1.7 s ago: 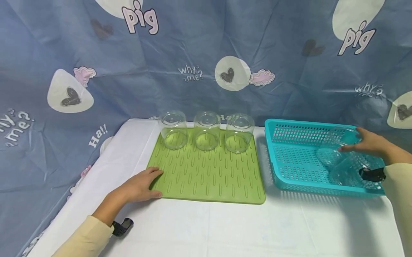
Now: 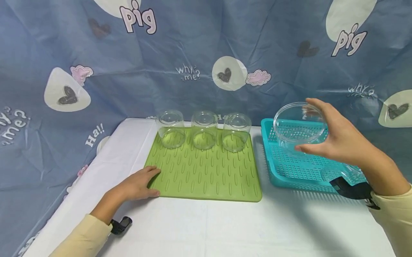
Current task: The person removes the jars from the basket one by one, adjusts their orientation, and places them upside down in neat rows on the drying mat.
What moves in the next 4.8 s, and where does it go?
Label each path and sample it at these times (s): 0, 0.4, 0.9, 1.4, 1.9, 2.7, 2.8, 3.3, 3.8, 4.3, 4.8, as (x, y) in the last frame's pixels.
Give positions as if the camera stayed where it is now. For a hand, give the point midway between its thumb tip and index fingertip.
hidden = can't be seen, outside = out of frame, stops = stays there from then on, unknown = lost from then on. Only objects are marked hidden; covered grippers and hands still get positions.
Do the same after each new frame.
clear plastic jar: (298, 130) (274, 132) (253, 136) (234, 148) (232, 150) (214, 156) (214, 158) (210, 162) (209, 167) (210, 172) (199, 177)
right hand: (296, 124) (270, 131) (249, 135) (224, 149) (223, 151) (207, 158) (205, 159) (201, 165) (203, 168) (206, 173) (212, 181)

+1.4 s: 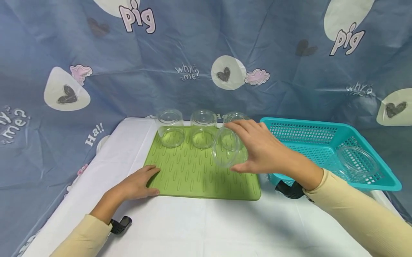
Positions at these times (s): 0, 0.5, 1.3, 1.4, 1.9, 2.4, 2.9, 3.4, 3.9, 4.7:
clear plastic jar: (233, 146) (231, 149) (213, 155) (213, 156) (210, 161) (208, 165) (209, 170) (198, 176) (199, 177) (209, 170)
left hand: (156, 181) (158, 174) (197, 155) (201, 155) (201, 157) (196, 161) (189, 166) (176, 166) (177, 169) (160, 176)
right hand: (223, 147) (222, 150) (206, 156) (204, 157) (200, 163) (202, 166) (205, 172) (210, 179) (209, 181) (218, 172)

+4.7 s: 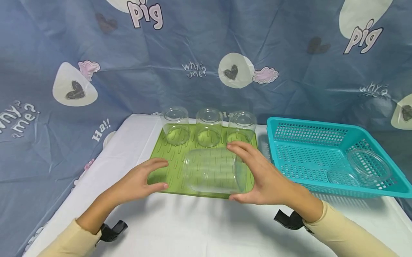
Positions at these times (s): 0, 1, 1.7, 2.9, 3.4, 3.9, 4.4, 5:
clear plastic jar: (214, 171) (231, 157) (227, 149) (196, 144) (185, 147) (173, 150) (168, 154) (168, 154)
left hand: (164, 174) (150, 181) (149, 185) (149, 187) stops
right hand: (223, 172) (234, 159) (226, 148) (192, 138) (178, 139) (166, 142) (158, 145) (155, 145)

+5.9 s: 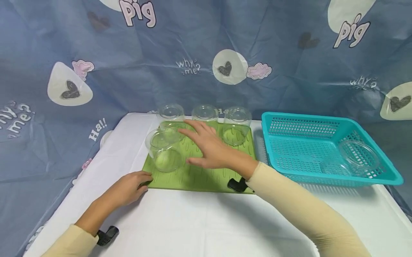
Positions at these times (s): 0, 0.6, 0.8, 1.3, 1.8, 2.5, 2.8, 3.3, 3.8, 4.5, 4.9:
clear plastic jar: (351, 160) (351, 160) (351, 160) (351, 160) (351, 160) (345, 157) (345, 156) (346, 153) (348, 147) (331, 135) (315, 125)
right hand: (178, 145) (263, 150) (288, 148) (344, 143) (355, 154) (355, 155) (356, 155) (357, 149) (354, 142) (331, 129) (316, 123)

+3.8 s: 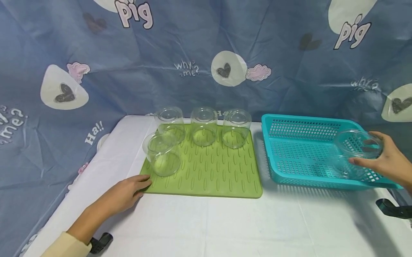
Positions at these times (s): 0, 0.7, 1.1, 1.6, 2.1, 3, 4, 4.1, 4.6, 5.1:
clear plastic jar: (353, 152) (337, 140) (320, 131) (302, 130) (265, 143) (233, 149) (212, 165) (213, 166) (217, 180) (217, 178)
left hand: (144, 188) (144, 186) (144, 187) (144, 187) (144, 186) (178, 170) (203, 159) (203, 160) (193, 176) (192, 174)
right hand: (356, 144) (333, 131) (318, 125) (294, 126) (252, 140) (225, 146) (206, 166) (208, 168) (212, 185) (215, 182)

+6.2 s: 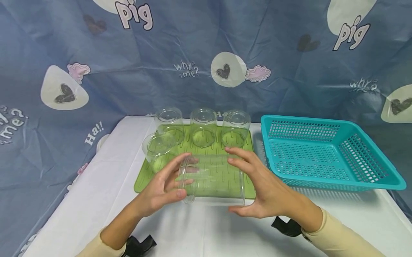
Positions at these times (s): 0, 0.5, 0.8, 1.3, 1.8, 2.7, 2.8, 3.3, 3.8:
clear plastic jar: (212, 180) (218, 178) (234, 169) (241, 156) (240, 151) (236, 157) stops
left hand: (185, 170) (181, 184) (157, 193) (145, 187) stops
right hand: (223, 185) (228, 184) (238, 173) (241, 154) (236, 147) (227, 154) stops

